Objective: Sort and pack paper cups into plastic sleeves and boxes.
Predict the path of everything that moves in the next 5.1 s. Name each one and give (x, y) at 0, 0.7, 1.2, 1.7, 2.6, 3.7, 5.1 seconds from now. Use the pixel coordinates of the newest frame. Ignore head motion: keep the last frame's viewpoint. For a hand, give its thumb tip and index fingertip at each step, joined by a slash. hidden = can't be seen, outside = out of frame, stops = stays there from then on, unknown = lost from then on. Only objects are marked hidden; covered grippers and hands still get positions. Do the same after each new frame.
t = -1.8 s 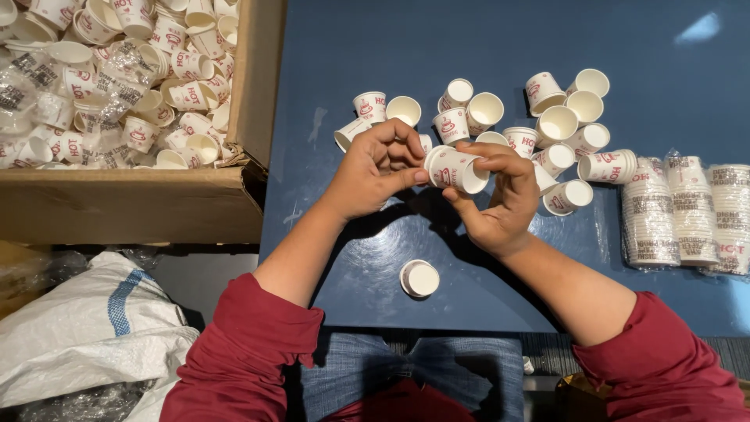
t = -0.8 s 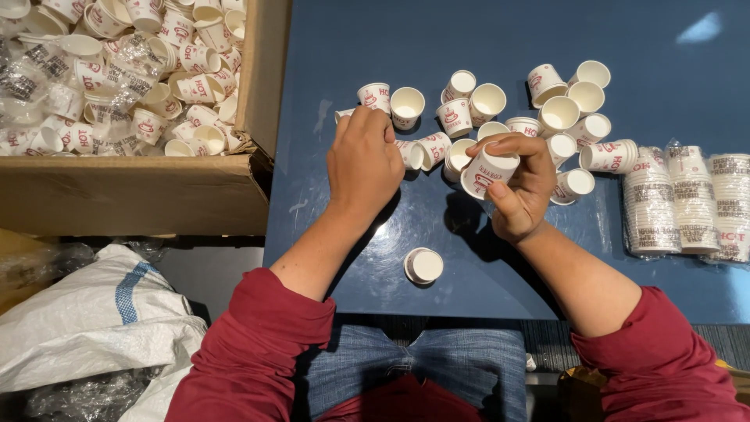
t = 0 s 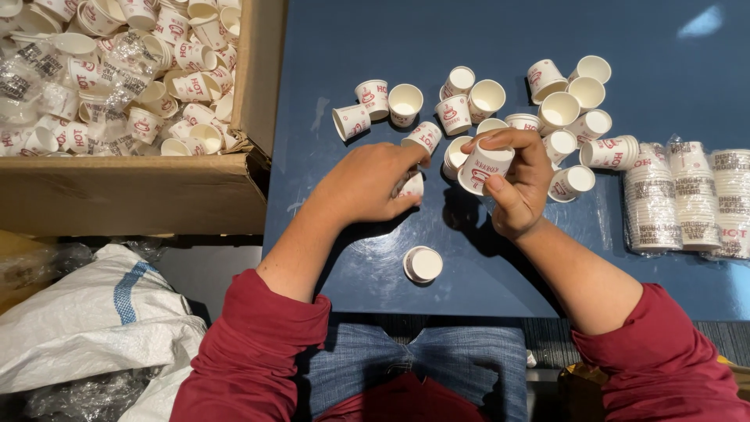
white paper cup with red print: (485, 166) (477, 173) (459, 233) (456, 238) (451, 241) (434, 259) (428, 262)
white paper cup with red print: (410, 186) (390, 153) (390, 153) (390, 153) (390, 153) (390, 153) (398, 164)
left hand: (414, 205)/(416, 171) (418, 171)/(413, 122) (400, 291)/(447, 220) (398, 283)/(444, 223) (423, 252)/(436, 204) (423, 267)/(431, 252) (419, 185)/(409, 151)
right hand: (491, 178)/(493, 144) (483, 186)/(486, 150) (468, 254)/(462, 203) (469, 266)/(457, 214) (453, 270)/(451, 214) (442, 279)/(433, 242) (428, 232)/(420, 215)

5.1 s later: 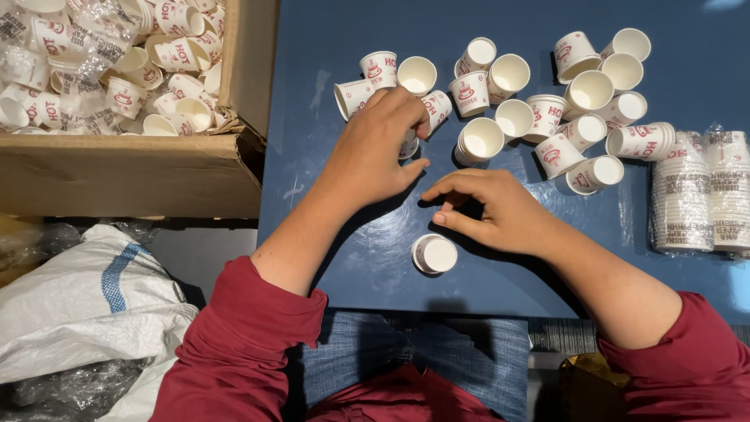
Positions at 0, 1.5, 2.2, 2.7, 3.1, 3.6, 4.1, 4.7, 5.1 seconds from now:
white paper cup with red print: (407, 144) (403, 195) (451, 172) (467, 168) (464, 243) (454, 252) (445, 253) (443, 253) (437, 252)
left hand: (428, 167)/(420, 130) (401, 230)/(423, 183) (458, 167)/(436, 155) (440, 193)/(451, 165) (446, 240)/(442, 207) (427, 263)/(459, 203) (423, 270)/(465, 200) (425, 270)/(487, 186) (421, 266)/(491, 186)
right hand: (436, 219)/(428, 199) (455, 208)/(430, 210) (468, 181)/(459, 139) (476, 188)/(481, 139) (476, 259)/(466, 210) (471, 265)/(457, 232) (464, 267)/(448, 239) (464, 267)/(443, 239) (457, 265)/(439, 243)

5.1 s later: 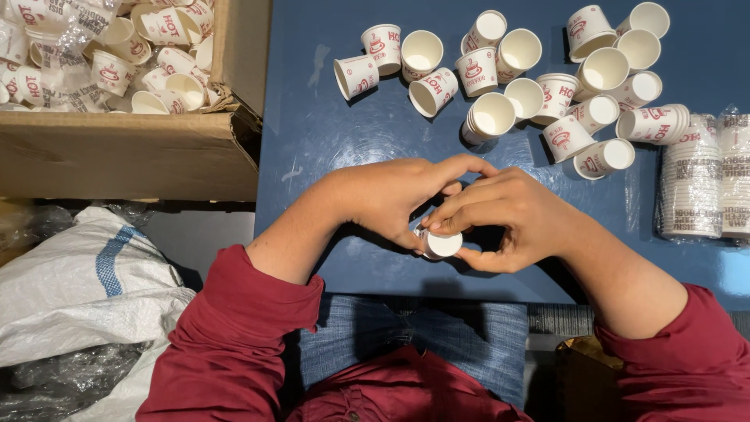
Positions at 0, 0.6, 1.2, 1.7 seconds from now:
left hand: (424, 254)/(499, 172) (424, 259)/(496, 171) (432, 129)/(450, 110) (424, 132)/(428, 116)
right hand: (461, 254)/(444, 231) (451, 243)/(447, 234) (456, 182)/(448, 176) (453, 188)/(443, 182)

